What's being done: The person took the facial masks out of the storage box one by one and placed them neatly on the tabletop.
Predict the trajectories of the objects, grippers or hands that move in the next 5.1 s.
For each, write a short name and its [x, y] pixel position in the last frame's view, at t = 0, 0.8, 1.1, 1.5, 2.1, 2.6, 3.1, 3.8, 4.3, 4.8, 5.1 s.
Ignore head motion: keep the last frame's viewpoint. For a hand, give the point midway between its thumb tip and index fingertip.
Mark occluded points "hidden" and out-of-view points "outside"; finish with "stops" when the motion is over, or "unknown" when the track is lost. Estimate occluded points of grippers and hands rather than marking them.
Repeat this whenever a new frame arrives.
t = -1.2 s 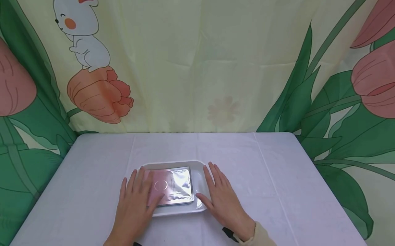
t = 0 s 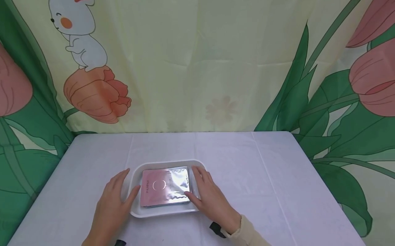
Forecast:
right hand: [190, 180] [185, 182] [184, 183] [183, 182] [183, 182] [185, 181] [185, 179] [181, 180] [181, 180] [185, 177] [189, 174]

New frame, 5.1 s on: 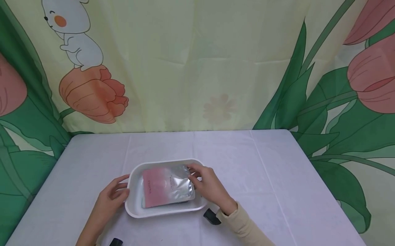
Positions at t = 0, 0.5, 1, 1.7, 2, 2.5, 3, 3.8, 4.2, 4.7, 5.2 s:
pink and silver facial mask packet: [169, 186] [176, 178] [182, 173] [192, 165] [196, 162] [204, 156] [213, 152] [226, 148] [226, 150] [222, 154] [220, 156]
right hand: [188, 174] [196, 169] [202, 165] [212, 158] [216, 155] [226, 150] [236, 147] [249, 143] [248, 144] [243, 147] [241, 148]

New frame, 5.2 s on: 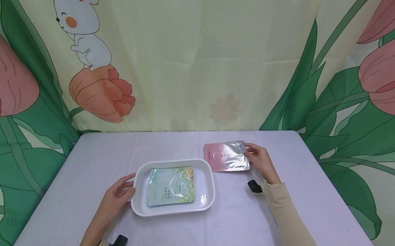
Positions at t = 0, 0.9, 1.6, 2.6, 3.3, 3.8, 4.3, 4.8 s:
right hand: [246, 149] [245, 152] [243, 151] [229, 154] [215, 158] [205, 165] [200, 170] [195, 173]

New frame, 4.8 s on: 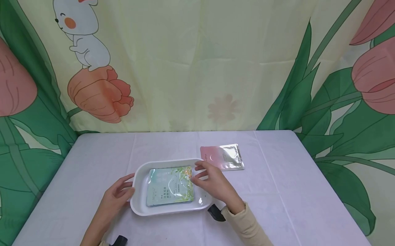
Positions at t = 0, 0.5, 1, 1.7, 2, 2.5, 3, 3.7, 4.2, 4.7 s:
green floral facial mask packet: [170, 186] [170, 186] [170, 186] [168, 187] [165, 189] [164, 190] [163, 191] [163, 190] [163, 189] [166, 184]
right hand: [194, 173] [188, 179] [188, 180] [186, 180] [183, 182] [184, 183] [180, 186] [180, 182] [180, 178] [183, 175]

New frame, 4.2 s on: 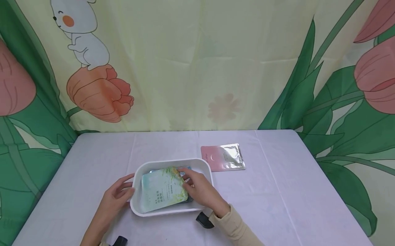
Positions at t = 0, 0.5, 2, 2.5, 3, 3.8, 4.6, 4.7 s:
green floral facial mask packet: [164, 189] [166, 185] [183, 172] [189, 169] [198, 163] [214, 155] [225, 152] [227, 152]
right hand: [181, 178] [184, 175] [202, 164] [208, 162] [218, 157] [234, 151] [246, 148] [248, 148]

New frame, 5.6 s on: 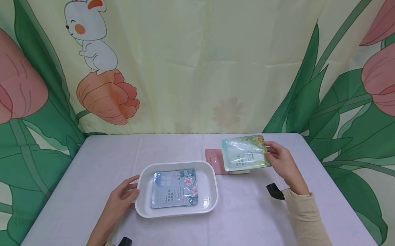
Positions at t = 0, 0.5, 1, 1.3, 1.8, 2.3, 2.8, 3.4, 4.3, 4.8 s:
green floral facial mask packet: [246, 153] [254, 153] [260, 154] [261, 155] [262, 156] stops
right hand: [267, 148] [276, 148] [281, 149] [282, 149] [284, 153] [284, 154] [282, 157] [281, 154] [268, 150] [259, 153]

